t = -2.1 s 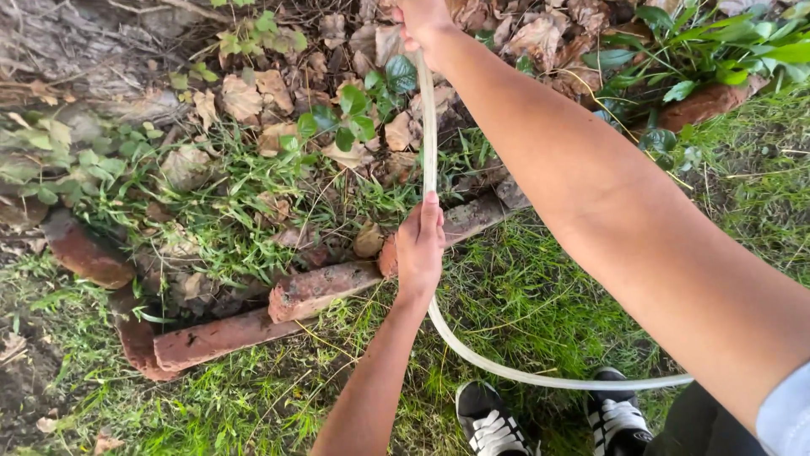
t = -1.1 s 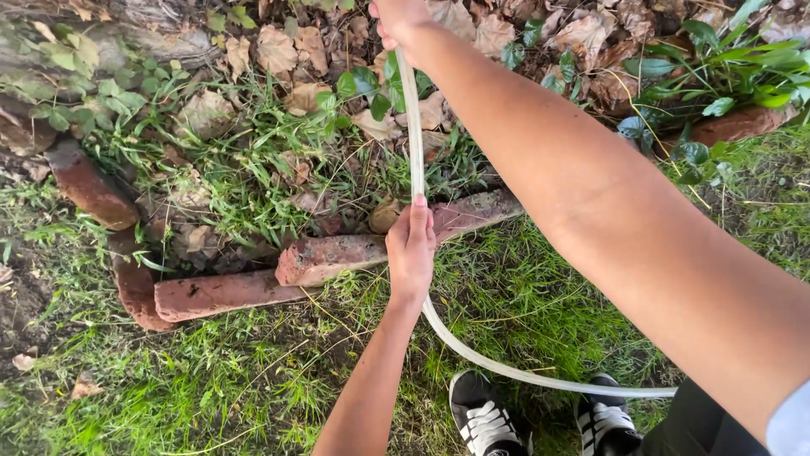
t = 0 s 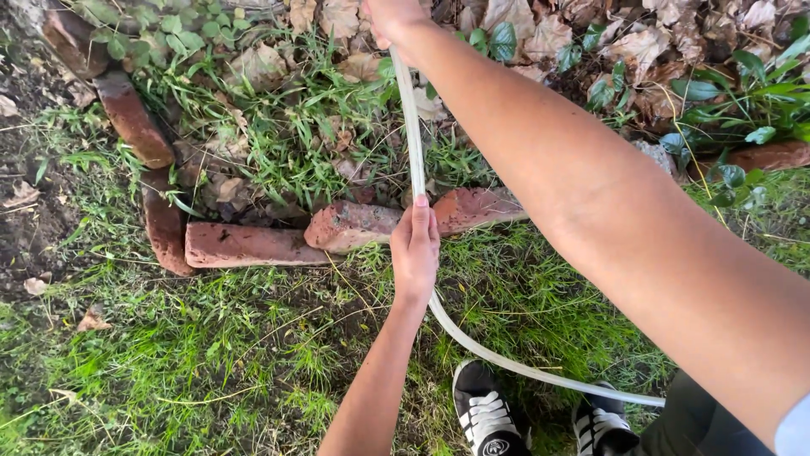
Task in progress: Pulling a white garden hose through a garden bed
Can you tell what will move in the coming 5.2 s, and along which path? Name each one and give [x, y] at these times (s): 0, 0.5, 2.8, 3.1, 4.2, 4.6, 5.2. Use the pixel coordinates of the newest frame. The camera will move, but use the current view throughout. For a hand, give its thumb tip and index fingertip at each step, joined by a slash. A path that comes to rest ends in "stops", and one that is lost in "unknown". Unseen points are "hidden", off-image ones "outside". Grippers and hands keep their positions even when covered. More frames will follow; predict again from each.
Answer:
white garden hose: [416, 165] [397, 172] [526, 134] [515, 164] [481, 207] [498, 218] [558, 221]
left hand: [419, 199]/[435, 231] [399, 210]/[416, 239] [514, 168]/[515, 207] [511, 199]/[512, 228] [472, 252]/[476, 278] [480, 256]/[481, 284] [532, 253]/[526, 278]
right hand: outside/[366, 8] [344, 14]/[342, 25] unknown

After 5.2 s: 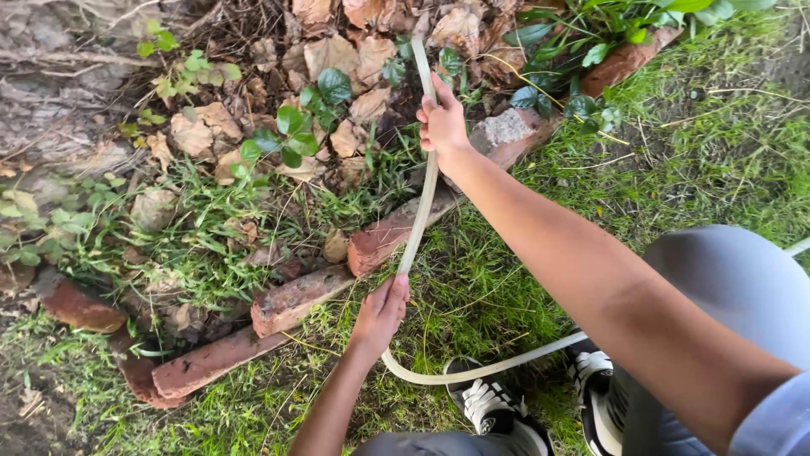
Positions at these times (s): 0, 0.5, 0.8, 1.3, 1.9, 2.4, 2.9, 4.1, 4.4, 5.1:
white garden hose: [415, 241] [442, 236] [429, 253] [385, 285] [372, 310] [384, 314] [356, 344] [309, 455] outside [256, 455]
left hand: [403, 281]/[410, 303] [425, 279]/[430, 301] [415, 296]/[420, 318] [379, 334]/[388, 354] [361, 363]/[376, 386] [369, 375]/[379, 397] [344, 410]/[358, 432] outside outside outside
right hand: [429, 99]/[432, 74] [473, 106]/[478, 84] [449, 121]/[453, 97] [376, 150]/[378, 124] [362, 171]/[365, 148] [384, 186]/[388, 165] [333, 211]/[335, 187] [217, 378]/[216, 340] [193, 411]/[191, 373] [132, 425]/[122, 400]

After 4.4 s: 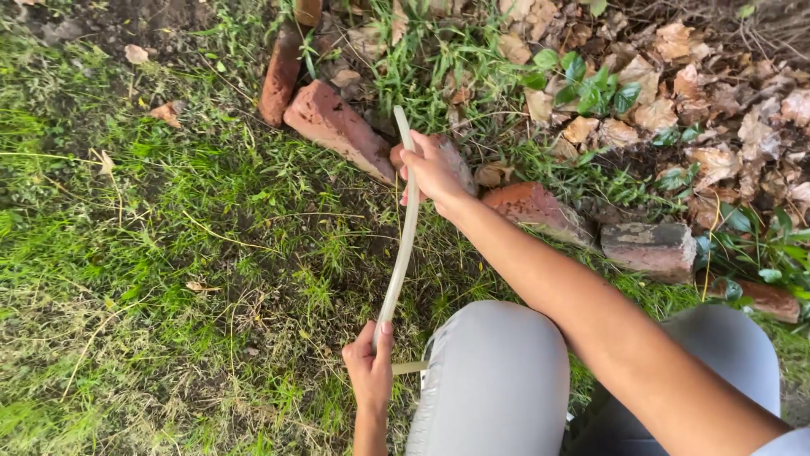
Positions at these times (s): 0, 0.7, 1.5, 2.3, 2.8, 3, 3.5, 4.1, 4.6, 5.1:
white garden hose: [397, 275] [388, 228] [389, 200] [416, 131] [449, 112] [461, 109] [494, 108] [483, 131] [454, 147] [440, 163]
left hand: [388, 326]/[395, 346] [392, 277]/[406, 295] [395, 241]/[411, 261] [418, 164]/[437, 183] [447, 144]/[464, 166] [456, 141]/[474, 165] [485, 136]/[496, 164] [478, 159]/[487, 184] [453, 176]/[467, 198] [442, 192]/[455, 213]
right hand: [404, 152]/[411, 130] [344, 105]/[342, 82] [336, 70]/[330, 61] [377, 7]/outside outside outside outside [477, 23]/outside [425, 43]/[428, 15] [401, 59]/[401, 29]

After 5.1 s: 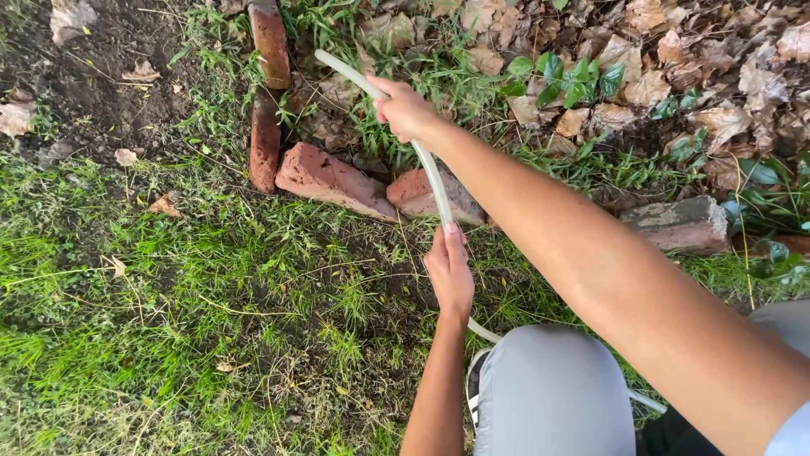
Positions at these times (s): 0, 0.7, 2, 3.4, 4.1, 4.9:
white garden hose: [440, 196] [478, 203] [543, 193] [729, 349] outside outside
left hand: [449, 228]/[468, 244] [476, 237]/[488, 258] [540, 223]/[537, 246] outside outside unknown
right hand: [378, 104]/[371, 74] [470, 96]/[476, 68] [567, 90]/[581, 69] [642, 106]/[626, 78] outside outside

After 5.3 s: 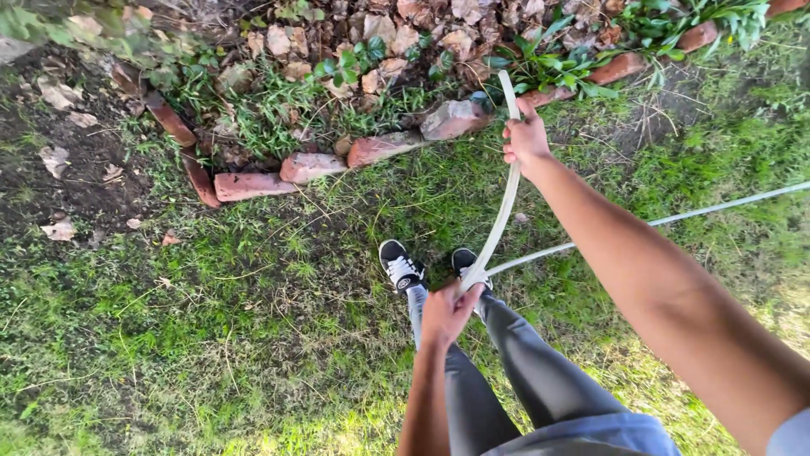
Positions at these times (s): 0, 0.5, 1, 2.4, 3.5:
white garden hose: [499, 225] [532, 240] [510, 254] outside outside
left hand: [481, 286]/[467, 302] [482, 312]/[472, 316] [476, 330]/[464, 335] outside outside
right hand: [512, 121]/[519, 103] [563, 112]/[568, 93] [529, 127]/[532, 109] outside outside

